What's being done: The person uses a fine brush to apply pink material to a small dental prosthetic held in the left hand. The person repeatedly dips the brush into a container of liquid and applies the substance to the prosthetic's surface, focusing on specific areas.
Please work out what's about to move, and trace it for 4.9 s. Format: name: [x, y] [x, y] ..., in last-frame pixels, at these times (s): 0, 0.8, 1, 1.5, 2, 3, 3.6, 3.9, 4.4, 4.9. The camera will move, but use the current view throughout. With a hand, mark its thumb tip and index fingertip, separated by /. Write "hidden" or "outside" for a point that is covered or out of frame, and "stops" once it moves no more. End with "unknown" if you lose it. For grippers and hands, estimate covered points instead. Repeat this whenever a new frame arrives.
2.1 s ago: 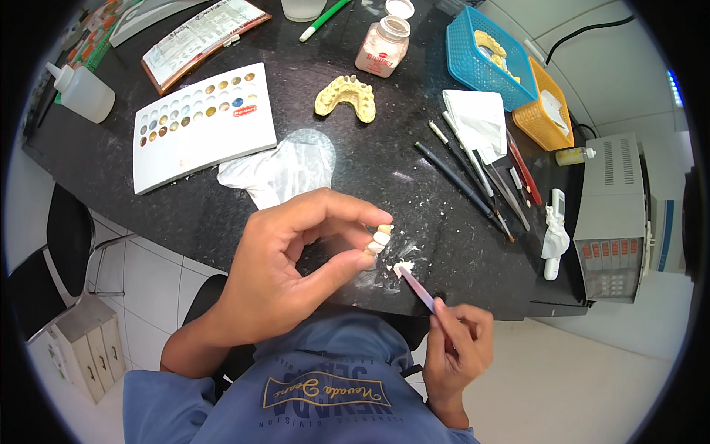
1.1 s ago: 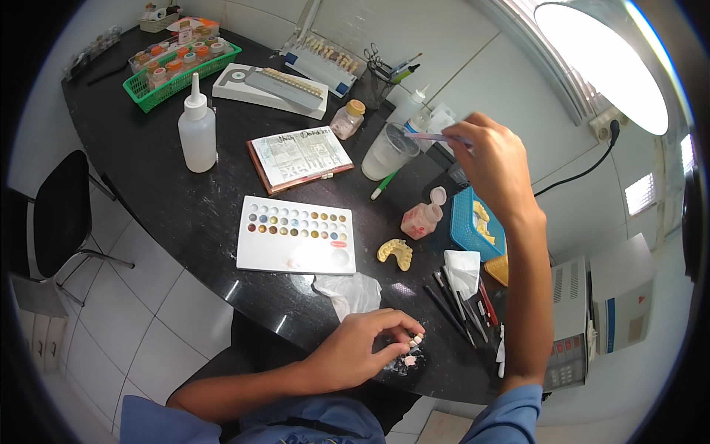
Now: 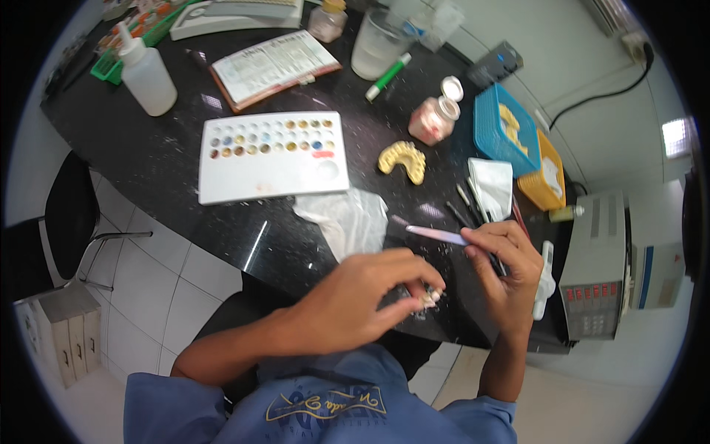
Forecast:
small white dental bridge: [432, 297] [417, 283] stops
pink and lavender spatula: [453, 238] [448, 308] [453, 310] [431, 331] [439, 329] [445, 331] [432, 333] [435, 334] [447, 327] [444, 326]
left hand: [413, 306]/[432, 284] [405, 293]/[422, 270] stops
right hand: [470, 249]/[468, 230] [455, 318]/[458, 304] [459, 318]/[463, 306] [429, 346]/[438, 334] [439, 345]/[448, 330] [446, 345]/[453, 331] [431, 352]/[439, 335] [434, 347]/[443, 334] [448, 339]/[453, 325] [446, 340]/[450, 325]

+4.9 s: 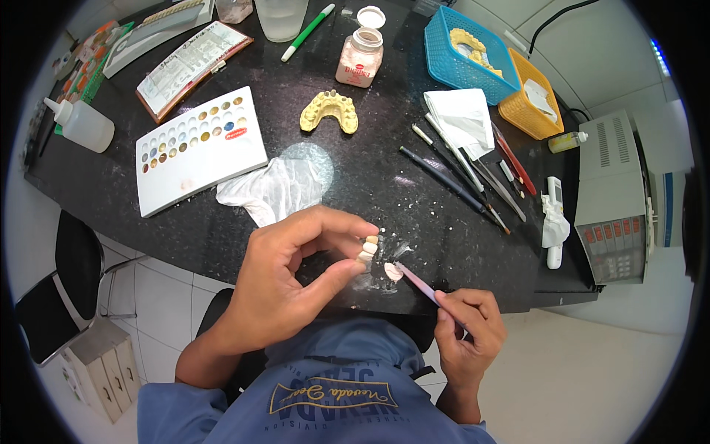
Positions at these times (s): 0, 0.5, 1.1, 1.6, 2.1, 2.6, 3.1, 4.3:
small white dental bridge: [368, 249] [367, 248] [351, 243] [342, 237] [359, 238] [382, 251] [385, 255] [387, 269]
pink and lavender spatula: [430, 294] [403, 307] [478, 247] [473, 219] [472, 212] stops
fine brush with dark blue handle: [445, 182] [445, 182] [445, 182] [445, 182] [462, 174] outside outside [474, 223]
left hand: [355, 264]/[368, 230] [354, 266]/[367, 230] [350, 256]/[350, 224] [343, 253]/[341, 221] [355, 257]/[360, 226] [368, 267]/[382, 233] [373, 275]/[386, 245] [371, 281]/[389, 251]
right hand: [438, 310]/[437, 293] [415, 322]/[411, 311] [480, 259]/[490, 247] [481, 205]/[479, 194] [483, 195]/[488, 179] outside outside [464, 210]/[442, 202]

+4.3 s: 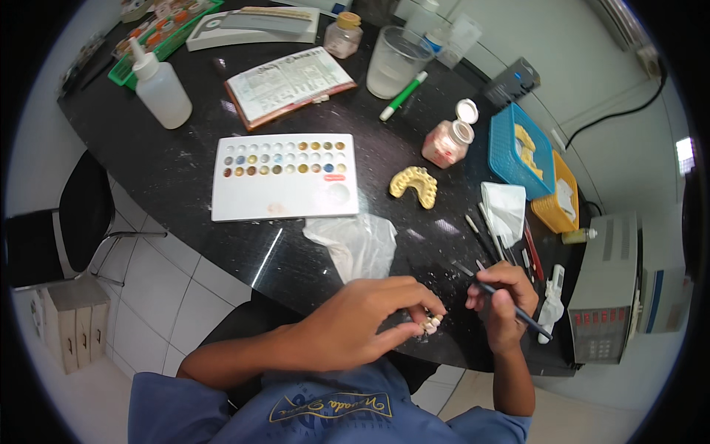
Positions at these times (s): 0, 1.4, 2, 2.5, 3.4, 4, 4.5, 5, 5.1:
small white dental bridge: [433, 323] [472, 266] [443, 300] [446, 299] [445, 299] [442, 305] stops
fine brush with dark blue handle: [503, 300] [439, 393] [476, 372] [476, 368] [469, 367] [477, 369] [468, 357] stops
left hand: [417, 330]/[437, 310] [471, 281]/[471, 257] [433, 309]/[448, 291] [433, 303]/[451, 293] [430, 304]/[445, 295] [421, 307]/[443, 300] stops
right hand: [498, 289]/[481, 279] [416, 390]/[433, 389] [459, 365]/[470, 356] [456, 369]/[463, 356] [449, 369]/[462, 359] [455, 383]/[477, 362] [449, 372]/[474, 361] [445, 369]/[466, 359] [443, 369]/[465, 360]

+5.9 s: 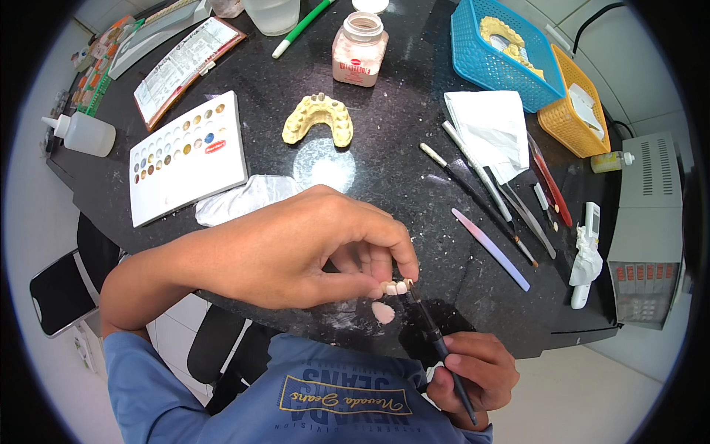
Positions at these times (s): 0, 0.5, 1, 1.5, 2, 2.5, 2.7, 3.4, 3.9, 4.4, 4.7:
right hand: [420, 366]/[446, 357] [420, 367]/[445, 358] [423, 367]/[446, 358] [425, 369]/[448, 355] [425, 366]/[447, 354] [422, 369]/[448, 355] [420, 369]/[446, 355] [419, 372]/[446, 358] [417, 370]/[445, 356] [425, 374]/[453, 359] [432, 374]/[460, 361]

